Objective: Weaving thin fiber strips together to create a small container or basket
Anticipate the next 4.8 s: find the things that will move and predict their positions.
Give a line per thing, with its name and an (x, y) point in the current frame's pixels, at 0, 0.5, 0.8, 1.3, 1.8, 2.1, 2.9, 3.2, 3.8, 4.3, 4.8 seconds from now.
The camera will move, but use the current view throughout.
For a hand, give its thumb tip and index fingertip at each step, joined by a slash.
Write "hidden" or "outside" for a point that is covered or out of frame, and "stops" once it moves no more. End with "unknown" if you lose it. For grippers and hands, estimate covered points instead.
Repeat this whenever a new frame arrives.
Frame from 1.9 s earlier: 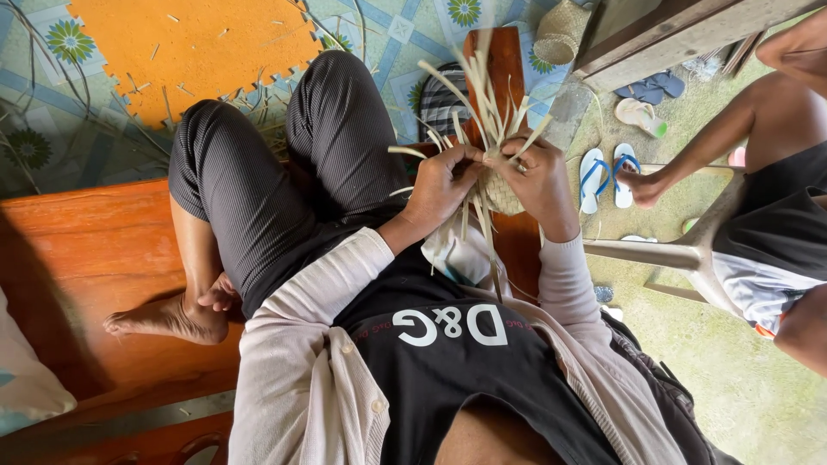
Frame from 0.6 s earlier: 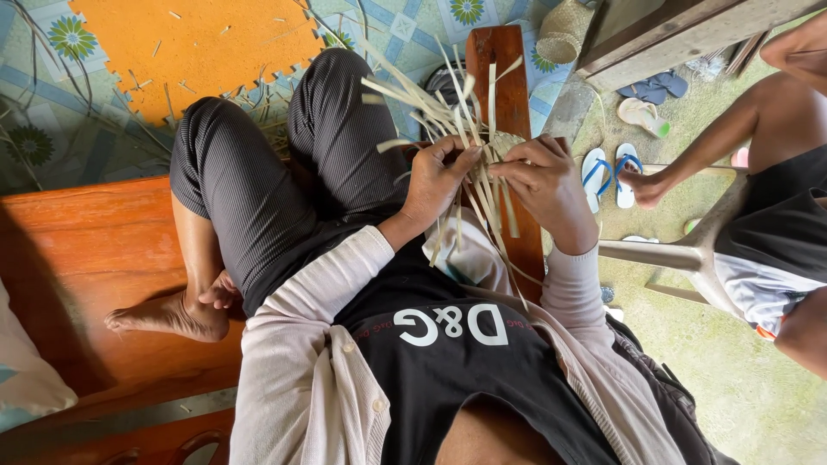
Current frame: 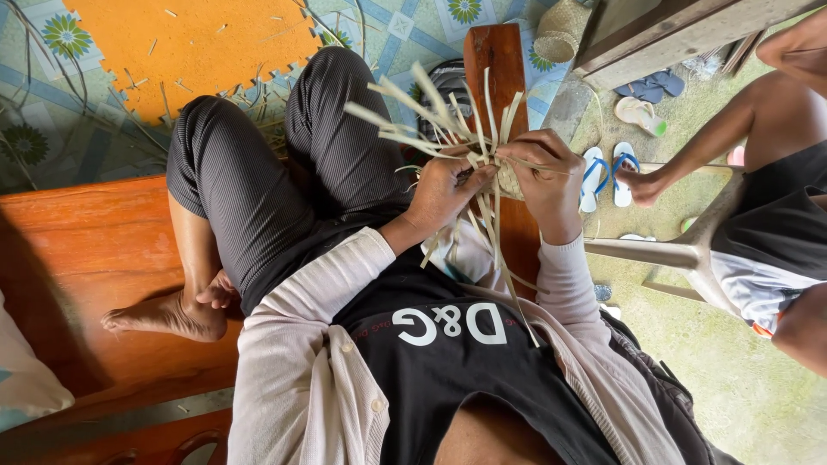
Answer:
partly woven fiber basket: (494, 168) (495, 170) (494, 180) (483, 163) (480, 160) (480, 159) (475, 162) (481, 160) (488, 168) (488, 180) (491, 180)
left hand: (492, 169)/(492, 163) (485, 162)/(485, 163) (498, 167)/(492, 170) (483, 169)/(489, 167) (483, 158)/(474, 182) (485, 147)/(475, 172) (465, 160)/(466, 160) (468, 153)/(468, 159) (481, 164)/(482, 167) (473, 168)/(483, 166) (481, 169)/(485, 164)
right hand: (501, 148)/(498, 151) (498, 167)/(502, 166) (503, 181)/(502, 176) (494, 173)/(495, 153) (492, 172)/(491, 171) (494, 170)/(482, 156) (488, 166)/(480, 142) (496, 163)/(485, 139) (484, 164)/(487, 162) (487, 172)/(485, 173) (478, 151)/(488, 148)

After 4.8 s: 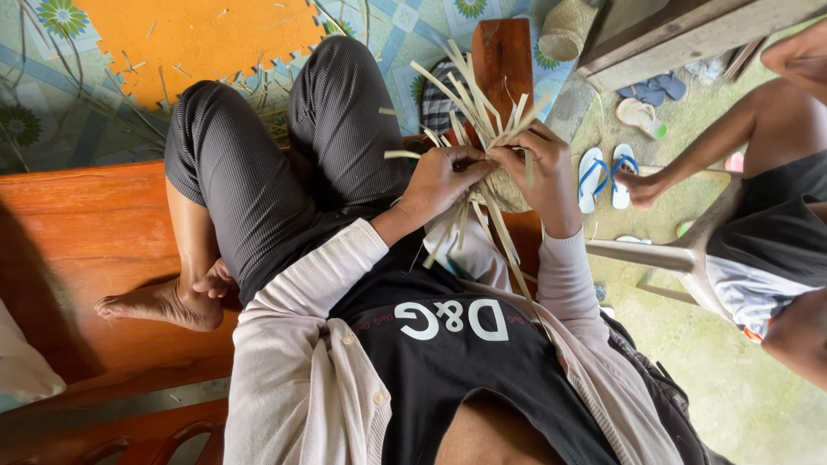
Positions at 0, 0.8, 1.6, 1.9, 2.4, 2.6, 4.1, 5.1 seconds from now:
partly woven fiber basket: (499, 176) (390, 179) (397, 185) (399, 178) (466, 153) (537, 138) (579, 115) (590, 110)
white floral cushion: (19, 367) (19, 367) (19, 367) (19, 367) (19, 367) (19, 367) outside (151, 233)
left hand: (489, 164)/(492, 159) (382, 154)/(381, 156) (391, 173)/(390, 179) (393, 171)/(393, 170) (453, 141)/(453, 141) (526, 153)/(525, 153) (26, 310)/outside (213, 282)/(221, 266)
right hand: (487, 146)/(497, 143) (388, 167)/(398, 173) (383, 163)/(385, 158) (388, 158)/(399, 159) (471, 153)/(477, 141) (544, 164)/(556, 150) (579, 142)/(583, 116) (612, 119)/(616, 128)

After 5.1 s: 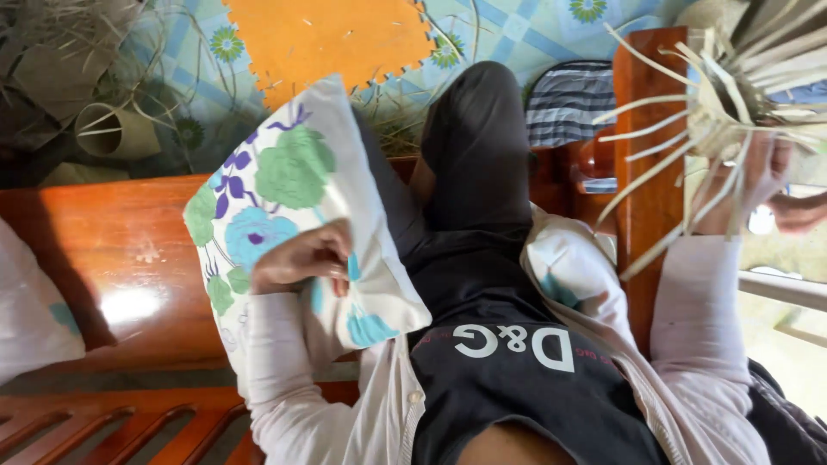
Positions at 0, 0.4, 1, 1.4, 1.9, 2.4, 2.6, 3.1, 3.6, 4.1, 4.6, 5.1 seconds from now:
partly woven fiber basket: (730, 116) (733, 125) (603, 125) (598, 134) (498, 153) (493, 159) (489, 157) (487, 160) (487, 158) (487, 166) (486, 165) (477, 170)
left hand: (339, 272)/(346, 259) (257, 239)/(266, 221) (501, 189)/(518, 182) (582, 150)/(586, 142) (494, 154)/(493, 153) (496, 154)/(493, 154) (497, 158)/(496, 153) (489, 158)/(488, 165) (490, 161)/(484, 167) (487, 161)/(478, 175) (489, 169)/(482, 178) (477, 159)/(476, 162)
right hand: (759, 127)/(764, 137) (776, 126)/(764, 149) (634, 129)/(643, 146) (593, 140)/(606, 144) (505, 144)/(519, 151) (493, 153)/(506, 149) (491, 150)/(507, 146) (487, 163)/(495, 157) (496, 152)/(495, 155) (493, 167)/(500, 165) (498, 176)/(500, 156) (492, 172)/(483, 166)

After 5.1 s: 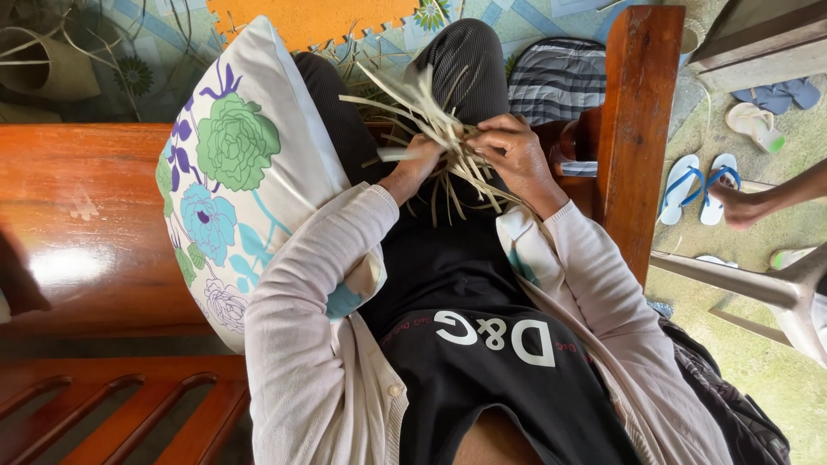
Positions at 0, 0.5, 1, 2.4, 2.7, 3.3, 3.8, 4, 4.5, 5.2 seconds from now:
partly woven fiber basket: (459, 145) (459, 141) (477, 131) (691, 158) (674, 170) (680, 160) (650, 151) (649, 154) (653, 157) (654, 159)
left hand: (460, 133)/(457, 136) (459, 146)/(457, 139) (464, 136)/(467, 135) (664, 175)/(670, 173) (643, 177)/(653, 180) (646, 184)/(652, 185) (625, 165)/(632, 159) (619, 166)/(617, 165) (633, 175)/(639, 166) (647, 167)/(612, 168)
right hand: (474, 148)/(466, 140) (478, 143)/(465, 132) (484, 143)/(484, 108) (677, 183)/(686, 178) (666, 198)/(661, 193) (664, 182)/(661, 175) (646, 186)/(646, 182) (646, 187)/(642, 185) (659, 177)/(662, 167) (663, 189)/(652, 182)

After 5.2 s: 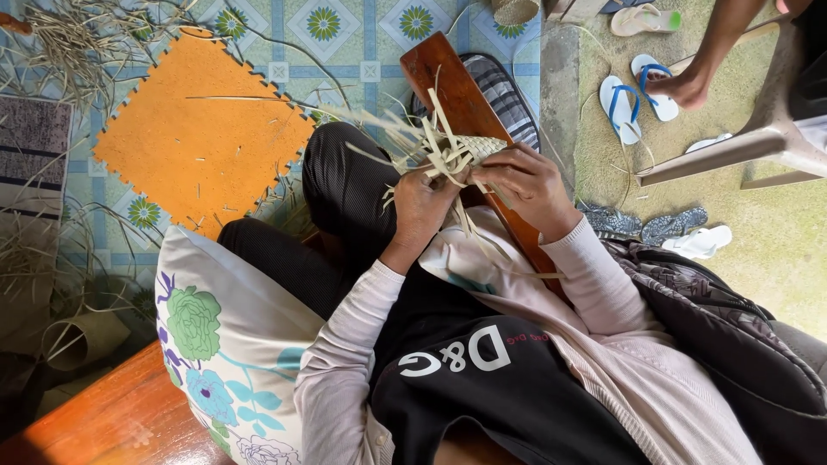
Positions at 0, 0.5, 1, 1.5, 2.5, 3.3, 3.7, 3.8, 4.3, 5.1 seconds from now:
partly woven fiber basket: (465, 155) (464, 157) (469, 155) (462, 165) (462, 171) (468, 167) (473, 163) (474, 163) (468, 159) (429, 124)
left hand: (468, 162)/(452, 176) (471, 173)/(463, 171) (473, 178)/(465, 182) (472, 164)/(443, 191) (455, 161)/(458, 153) (443, 176)/(439, 162) (449, 165)/(445, 164) (446, 165)/(443, 165) (443, 161)/(443, 165) (403, 155)/(404, 160)
right hand: (482, 173)/(469, 174) (481, 156)/(474, 157) (491, 161)/(492, 160) (482, 174)/(477, 174) (453, 190)/(461, 160) (458, 182)/(468, 145) (461, 175)/(476, 140) (461, 175)/(475, 141) (491, 152)/(488, 131) (555, 119)/(523, 123)

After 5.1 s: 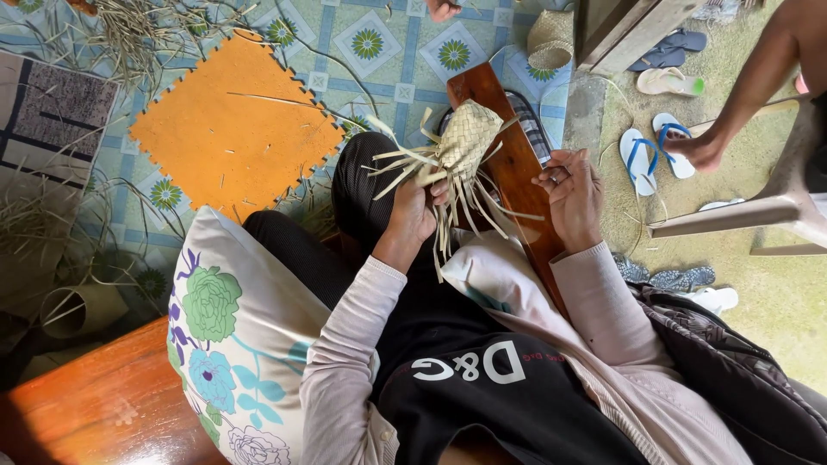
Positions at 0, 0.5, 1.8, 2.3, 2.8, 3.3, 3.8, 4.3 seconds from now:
partly woven fiber basket: (465, 142) (496, 162) (486, 176) (507, 186) (502, 182) (504, 184) (518, 190) (492, 180)
left hand: (436, 168)/(436, 172) (455, 188)/(458, 187) (480, 185)/(482, 182) (478, 193)/(487, 187) (494, 205)/(497, 198) (486, 211)/(499, 203) (483, 201)/(493, 198) (487, 194)/(490, 187)
right hand: (585, 153)/(553, 153) (550, 168)/(542, 143) (487, 192)/(488, 188) (532, 170)/(523, 166) (526, 195)/(516, 199) (521, 203)/(521, 196) (535, 177)/(542, 163) (496, 193)/(503, 191)

